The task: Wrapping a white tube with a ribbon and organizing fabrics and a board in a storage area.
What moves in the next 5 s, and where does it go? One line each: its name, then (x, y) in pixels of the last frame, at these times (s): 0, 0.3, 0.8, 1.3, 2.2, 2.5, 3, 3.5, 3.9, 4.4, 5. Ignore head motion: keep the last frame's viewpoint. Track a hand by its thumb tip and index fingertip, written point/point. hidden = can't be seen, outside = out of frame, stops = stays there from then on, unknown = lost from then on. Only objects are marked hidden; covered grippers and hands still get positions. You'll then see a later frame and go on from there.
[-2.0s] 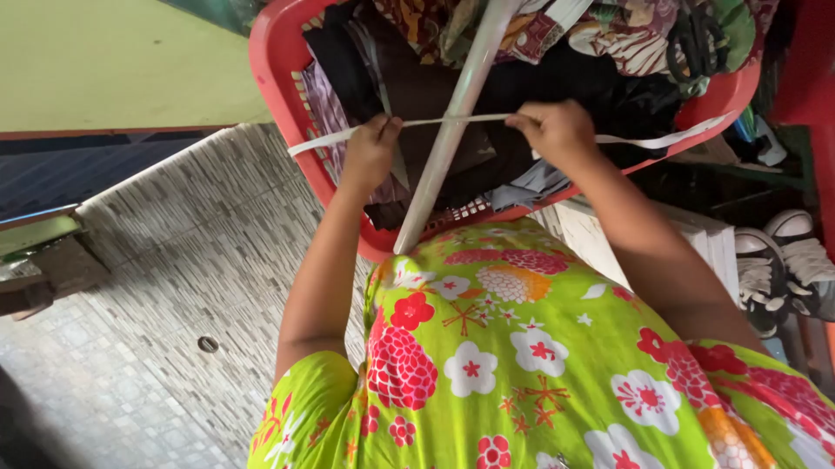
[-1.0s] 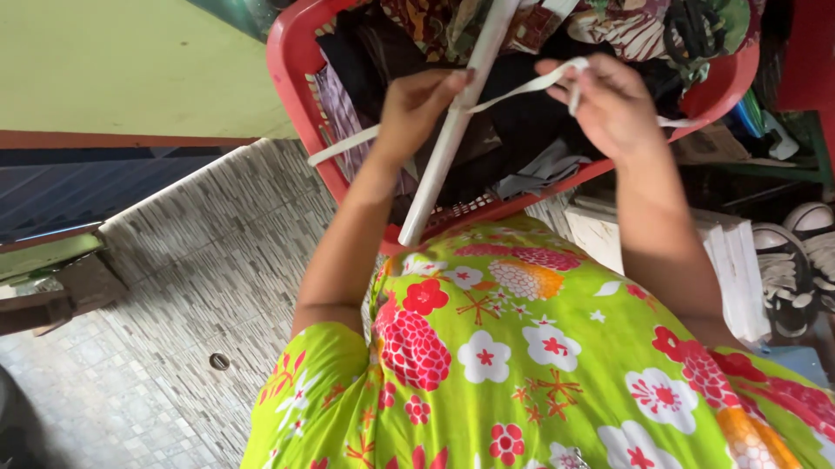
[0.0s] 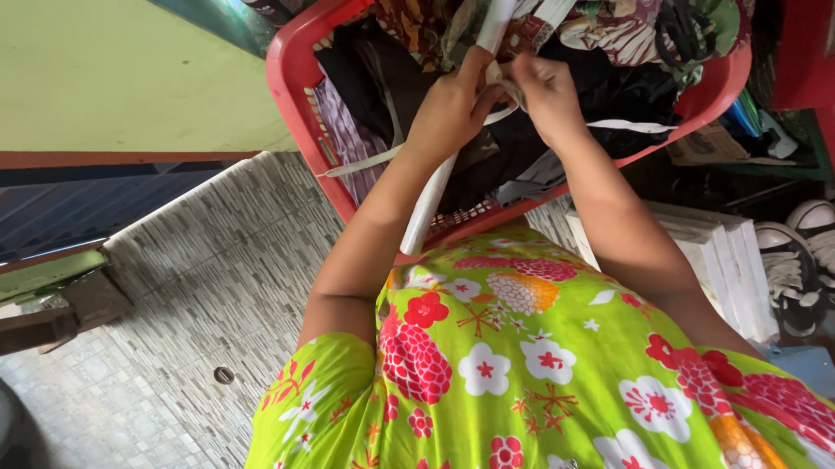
white tube: (462, 111) (456, 111) (460, 98) (470, 81) (503, 74) (501, 73) (680, 80) (607, 67) (550, 63) (521, 81) (515, 91)
white ribbon: (498, 107) (470, 119) (468, 118) (468, 96) (491, 58) (491, 61) (553, 85) (531, 85) (507, 94) (485, 78) (486, 86)
left hand: (505, 89)/(489, 60) (382, 75)/(370, 49) (453, 162)/(435, 142) (443, 147)/(433, 106) (479, 130)/(471, 80) (481, 128)/(472, 79) (566, 183)/(560, 132) (546, 168)/(522, 116) (516, 151)/(497, 108) (510, 132)/(489, 90) (505, 131)/(483, 95)
right hand: (524, 72)/(526, 101) (570, 66)/(571, 62) (487, 136)/(493, 114) (528, 100)/(529, 111) (535, 74)/(513, 80) (541, 84)/(526, 86) (520, 109)/(513, 86) (533, 103)/(530, 100) (531, 92)/(538, 68) (487, 86)/(492, 68) (491, 97)/(478, 52)

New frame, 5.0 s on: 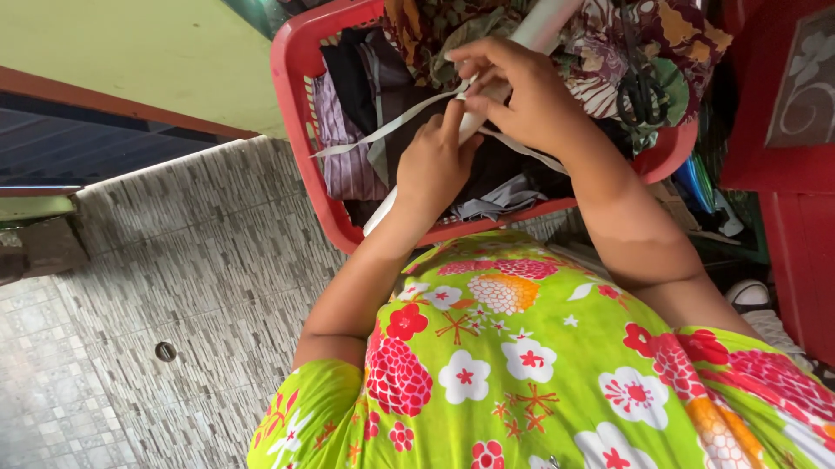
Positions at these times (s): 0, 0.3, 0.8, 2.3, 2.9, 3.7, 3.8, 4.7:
white tube: (488, 102) (492, 112) (496, 107) (441, 80) (336, 75) (437, 95) (430, 77) (479, 82)
white ribbon: (463, 91) (471, 91) (489, 86) (455, 71) (411, 80) (429, 89) (436, 94) (485, 86)
left hand: (478, 141)/(463, 103) (486, 143)/(482, 103) (487, 149)/(480, 91) (445, 129)/(431, 57) (355, 104)/(333, 75) (446, 138)/(401, 64) (441, 134)/(382, 61) (483, 129)/(421, 74)
right hand: (467, 103)/(460, 59) (483, 70)/(458, 59) (531, 89)/(532, 81) (499, 76)/(488, 88) (542, 105)/(545, 113) (459, 105)/(468, 94) (525, 93)/(513, 103) (490, 110)/(478, 84)

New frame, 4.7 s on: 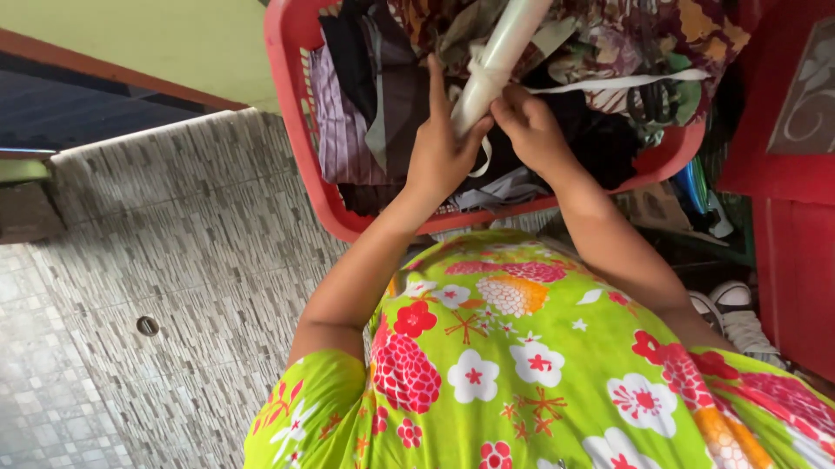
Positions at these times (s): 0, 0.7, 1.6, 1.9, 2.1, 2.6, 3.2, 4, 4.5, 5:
white tube: (489, 73) (389, 45) (511, 113) (518, 108) (518, 108) (518, 108) (524, 96) (651, 105) (568, 116) (588, 97)
white ribbon: (493, 76) (480, 83) (510, 119) (513, 120) (514, 122) (509, 124) (511, 118) (553, 126) (546, 123) (538, 134)
left hand: (488, 122)/(427, 59) (403, 103)/(350, 34) (495, 107)/(496, 89) (497, 105)/(484, 105) (487, 105)/(473, 107) (484, 108)/(470, 110) (517, 147)/(498, 120) (549, 183)/(549, 138) (532, 175)/(532, 144) (518, 177)/(514, 142)
right hand: (497, 102)/(486, 72) (710, 97)/(695, 98) (511, 145)/(524, 137) (539, 130)/(541, 140) (544, 135)/(547, 149) (553, 138)/(548, 150) (533, 126)/(540, 132) (527, 110)/(522, 113) (508, 120)/(500, 122) (524, 128)/(529, 81)

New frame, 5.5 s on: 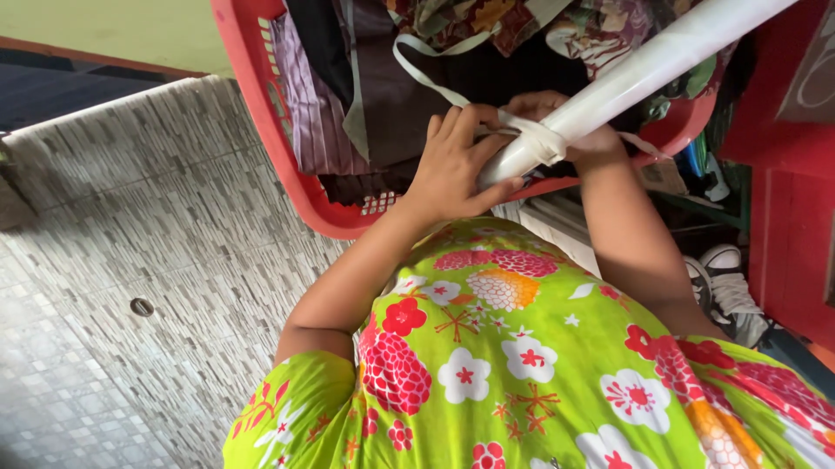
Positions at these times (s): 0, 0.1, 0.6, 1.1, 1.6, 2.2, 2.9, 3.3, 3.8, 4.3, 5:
white tube: (600, 100) (598, 101) (579, 115) (504, 106) (497, 104) (494, 106) (518, 112) (509, 111) (511, 106) (505, 115) (507, 103)
white ribbon: (532, 134) (531, 132) (532, 134) (502, 95) (500, 93) (500, 95) (507, 106) (501, 104) (504, 97) (497, 107) (465, 95)
left hand: (518, 186)/(506, 138) (520, 186)/(508, 138) (517, 188)/(506, 145) (491, 156)/(488, 123) (487, 153)/(481, 121) (485, 151)/(481, 122) (489, 166)/(498, 129) (487, 163)/(483, 134) (486, 164)/(472, 126) (455, 114)/(448, 110) (345, 49)/(349, 46)
right hand: (538, 110)/(516, 104) (563, 137)/(507, 108) (514, 106)/(512, 101) (532, 139)/(513, 117) (535, 131)/(543, 130) (533, 129)/(520, 129) (505, 109)/(505, 87) (498, 118)/(492, 92) (511, 118)/(500, 92) (505, 128)/(499, 105) (504, 117)/(502, 90)

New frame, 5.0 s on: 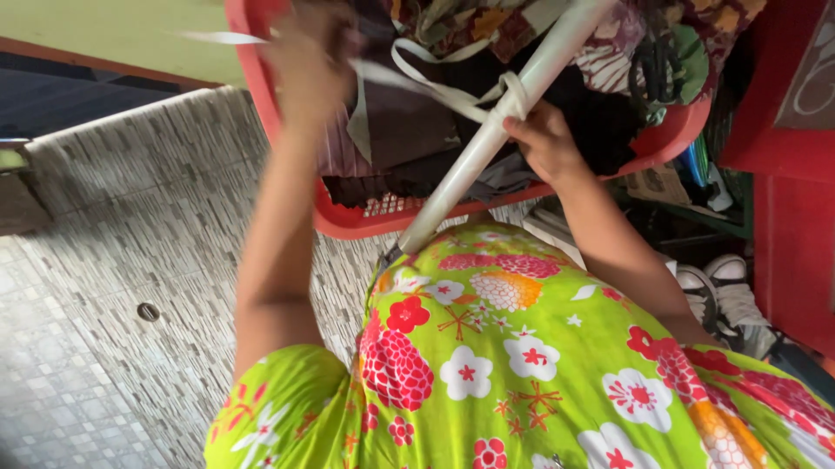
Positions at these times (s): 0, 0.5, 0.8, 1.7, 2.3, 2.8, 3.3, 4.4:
white tube: (510, 109) (509, 102) (503, 91) (489, 90) (486, 90) (486, 85) (477, 89) (491, 98)
white ribbon: (470, 102) (462, 97) (455, 80) (469, 106) (459, 91) (496, 110) (458, 77) (464, 82)
left hand: (355, 58)/(359, 55) (465, 104)/(473, 122) (475, 89)/(472, 101) (480, 125)/(479, 112) (477, 129)/(478, 114) (479, 116)/(481, 101) (455, 99)/(450, 88) (456, 141)/(460, 97)
right hand: (508, 123)/(506, 99) (501, 125)/(499, 105) (484, 115)/(484, 102) (515, 62)/(519, 63) (476, 110)/(483, 106) (675, 110)/(659, 117) unknown

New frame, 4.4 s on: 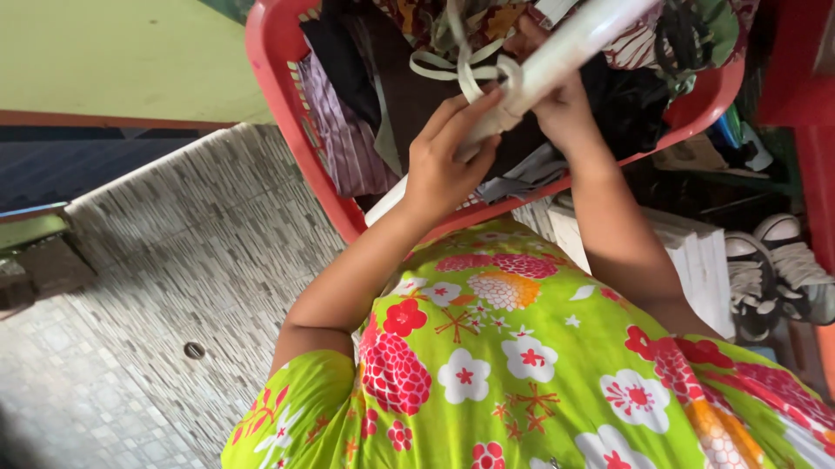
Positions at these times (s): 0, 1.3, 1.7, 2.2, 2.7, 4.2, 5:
white tube: (524, 89) (575, 162) (572, 150) (578, 169) (583, 182) (458, 100) (456, 117)
white ribbon: (489, 78) (500, 148) (495, 148) (500, 157) (502, 166) (465, 118) (460, 100)
left hand: (492, 138)/(494, 93) (487, 210)/(502, 141) (482, 205)/(492, 128) (486, 216)/(503, 137) (487, 227)/(504, 150) (449, 126)/(446, 72) (453, 149)/(470, 120)
right hand: (511, 86)/(517, 41) (521, 106)/(522, 82) (537, 98)/(546, 87) (542, 161)/(537, 142) (533, 166)/(531, 155) (509, 159)/(509, 174) (511, 34)/(492, 24)

